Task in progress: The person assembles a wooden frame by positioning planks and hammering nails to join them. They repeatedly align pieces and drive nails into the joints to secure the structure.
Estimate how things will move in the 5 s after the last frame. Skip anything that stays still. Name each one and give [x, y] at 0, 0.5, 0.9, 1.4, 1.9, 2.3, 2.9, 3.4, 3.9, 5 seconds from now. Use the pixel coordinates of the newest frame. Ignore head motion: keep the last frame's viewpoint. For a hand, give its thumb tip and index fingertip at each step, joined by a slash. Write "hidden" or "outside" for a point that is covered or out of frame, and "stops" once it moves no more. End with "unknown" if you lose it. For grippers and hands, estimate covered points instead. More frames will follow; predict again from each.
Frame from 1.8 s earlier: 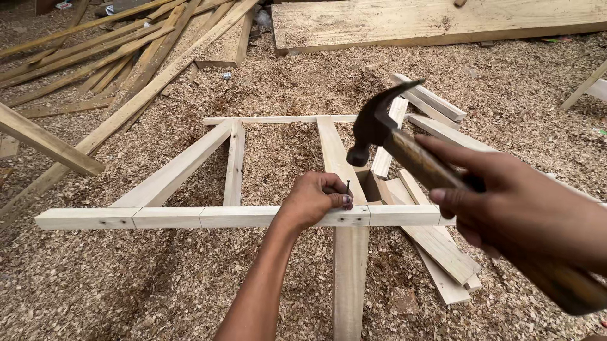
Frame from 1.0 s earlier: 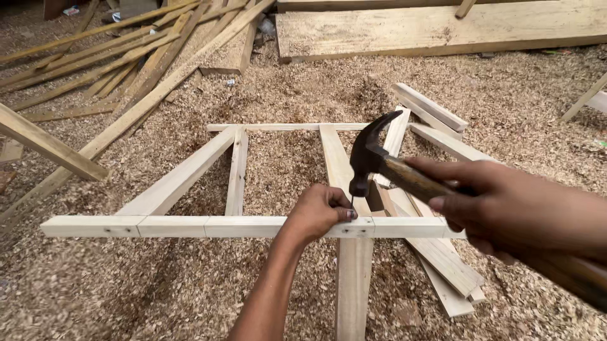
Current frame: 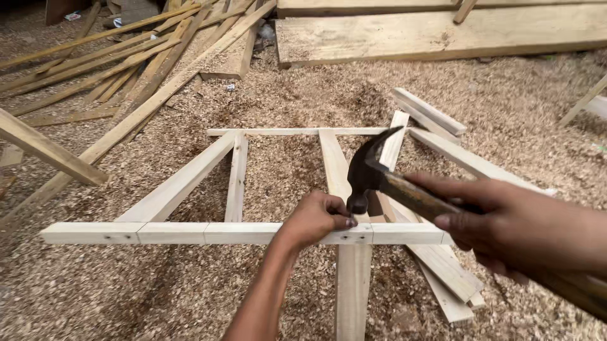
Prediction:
claw hammer with wooden handle: [422, 201] [419, 198] [425, 124] [445, 71] [447, 79] [426, 159] [459, 80] [432, 113] [440, 122] [438, 131]
left hand: [352, 224]/[350, 224] [319, 210]/[320, 221] [325, 208]/[324, 223] [325, 208]/[326, 219] [325, 208]/[328, 222] [325, 207]/[327, 218] [322, 204]/[316, 203] [321, 206]/[316, 208] [322, 204]/[316, 206] [323, 206]/[318, 211]
right hand: [441, 225]/[423, 189] [444, 221]/[427, 187] [441, 161]/[449, 146] [464, 119]/[462, 76] [446, 123]/[437, 96] [447, 190]/[437, 152] [467, 136]/[467, 76] [454, 151]/[446, 104] [470, 162]/[467, 113] [470, 165]/[474, 122]

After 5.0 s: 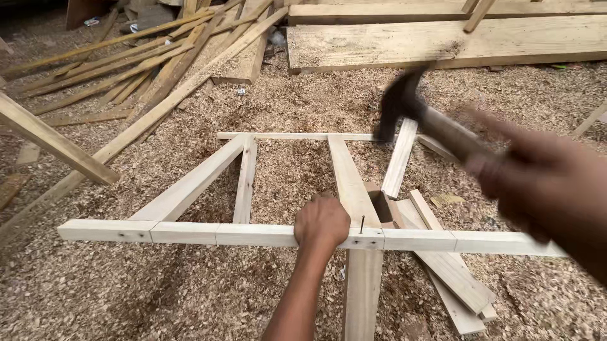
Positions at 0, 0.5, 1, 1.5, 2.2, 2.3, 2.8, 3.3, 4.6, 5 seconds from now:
claw hammer with wooden handle: [451, 137] [427, 193] [422, 212] [420, 218] [436, 200] [444, 171] [419, 207] [419, 229] [434, 210] [500, 91]
right hand: [483, 172]/[487, 129] [447, 219]/[442, 180] [436, 232]/[425, 193] [418, 224]/[413, 182] [452, 222]/[447, 182] [466, 202]/[457, 160] [451, 239]/[438, 194] [446, 254]/[430, 211] [468, 232]/[479, 235] [474, 135]/[479, 142]

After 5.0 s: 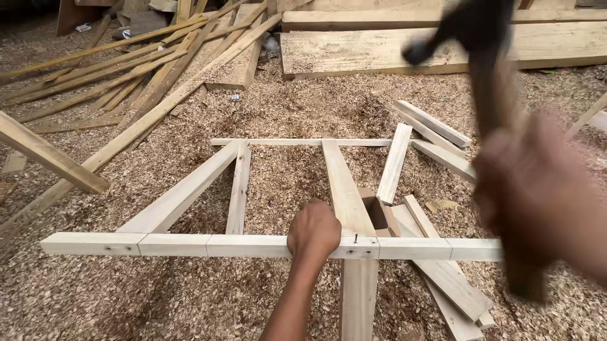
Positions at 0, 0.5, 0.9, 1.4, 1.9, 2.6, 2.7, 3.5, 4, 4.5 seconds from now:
claw hammer with wooden handle: [495, 99] [534, 70] [446, 164] [419, 199] [407, 231] [451, 173] [474, 106] [481, 85] [427, 238] [421, 259]
left hand: [322, 218]/[316, 218] [320, 214]/[314, 218] [322, 213]/[316, 215] [326, 212]/[311, 214] [328, 212]/[313, 201] [326, 210]/[312, 211] [324, 212]/[307, 204] [325, 208]/[307, 196] [324, 210]/[310, 199] [318, 203]/[311, 200]
right hand: [470, 144]/[475, 151] [498, 111]/[500, 120] [478, 200]/[487, 217] [446, 225]/[457, 228] [425, 259]/[438, 261] [487, 202]/[500, 214] [490, 152]/[498, 157] [485, 137]/[483, 139] [436, 264]/[448, 273] [415, 283]/[415, 275]

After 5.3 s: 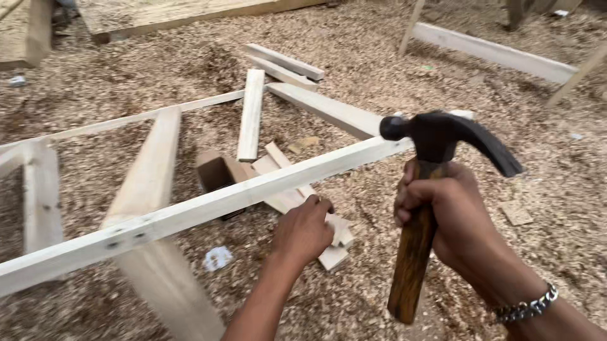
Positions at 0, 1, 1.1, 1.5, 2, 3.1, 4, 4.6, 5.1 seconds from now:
claw hammer with wooden handle: [424, 199] [417, 195] [420, 193] [414, 191] [404, 198] [431, 213] [392, 209] [259, 243] [147, 221]
short pale wooden plank: [287, 202] [304, 200] [301, 208] [328, 217] [292, 265] stops
short wooden plank with angled end: [305, 189] [305, 189] [305, 189] [305, 189] [305, 189] [306, 196] [303, 203] [201, 281] [120, 271]
left hand: [323, 225]/[329, 209] [326, 218]/[333, 181] [337, 235]/[339, 179] [315, 190]/[308, 138] [330, 215]/[337, 206] [333, 242]/[335, 237] [311, 212]/[306, 191] [165, 254]/[164, 245] outside
right hand: [405, 199]/[410, 180] [398, 195]/[397, 179] [399, 194]/[400, 177] [394, 190]/[397, 178] [377, 190]/[377, 183] [411, 197]/[410, 184] [374, 189]/[366, 190] [219, 238]/[219, 215] [48, 221]/[96, 188]

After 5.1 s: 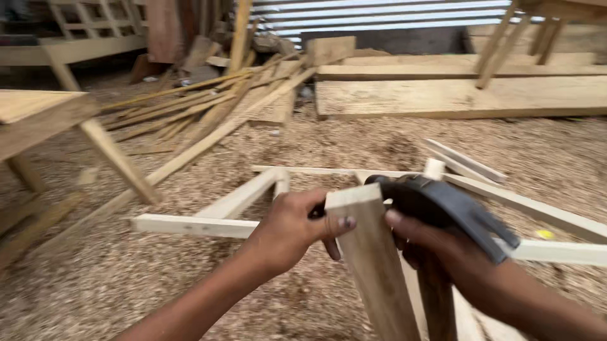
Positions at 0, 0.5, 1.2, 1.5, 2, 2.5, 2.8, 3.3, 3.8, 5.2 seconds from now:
claw hammer with wooden handle: [432, 242] [316, 254] [308, 217] [301, 225] [299, 229] [310, 246] [311, 242] [314, 248] [320, 242] [263, 242]
pale wooden frame with struts: [365, 180] [365, 180] [352, 204] [357, 206] [373, 209] [373, 209] [373, 209] [373, 209] [378, 211] [344, 210]
short wooden plank with angled end: [375, 270] [266, 278] [279, 275] [268, 276] [265, 285] [262, 285] [271, 280] [274, 286] [271, 282] [217, 280]
left hand: [352, 224]/[345, 223] [259, 242]/[260, 247] [266, 222]/[268, 236] [251, 211]/[253, 233] [247, 214]/[251, 224] [236, 227]/[238, 236] [249, 244]/[255, 214] [276, 248]/[271, 212] [268, 232]/[269, 221] [220, 209]/[219, 210]
right hand: [390, 219]/[391, 211] [279, 249]/[290, 248] [264, 215]/[259, 209] [272, 218]/[267, 215] [264, 221]/[263, 215] [267, 220]/[268, 219] [279, 215]/[276, 225] [271, 227]/[281, 231] [260, 219]/[278, 224] [209, 204]/[213, 202]

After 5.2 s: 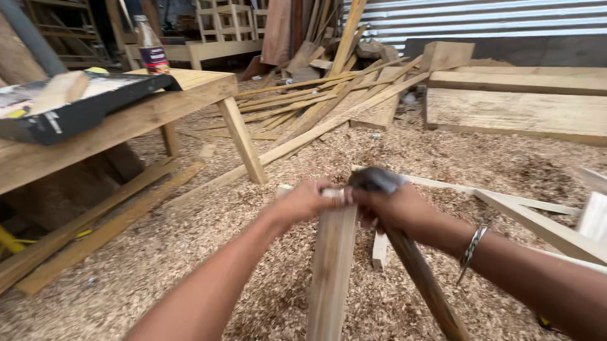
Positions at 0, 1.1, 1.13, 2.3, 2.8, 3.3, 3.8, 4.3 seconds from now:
claw hammer with wooden handle: [403, 242] [433, 246] [435, 245] [453, 250] [451, 251] [449, 253] [471, 246] [500, 264]
pale wooden frame with struts: [536, 225] [561, 232] [563, 230] [573, 227] [562, 226] stops
short wooden plank with angled end: [332, 270] [340, 273] [341, 273] [343, 280] [323, 279] [334, 285] [333, 281] [383, 306]
left hand: [354, 196]/[342, 198] [352, 202]/[350, 207] [352, 203]/[350, 208] [363, 203]/[361, 206] [333, 197]/[334, 207] [355, 205]/[350, 210] [355, 201]/[348, 217] [426, 262]/[414, 256]
right hand: [349, 187]/[349, 187] [397, 212]/[404, 211] [397, 213]/[404, 211] [408, 220]/[414, 207] [406, 219]/[413, 209] [407, 220]/[408, 210] [420, 222]/[416, 207] [447, 238]/[448, 229]

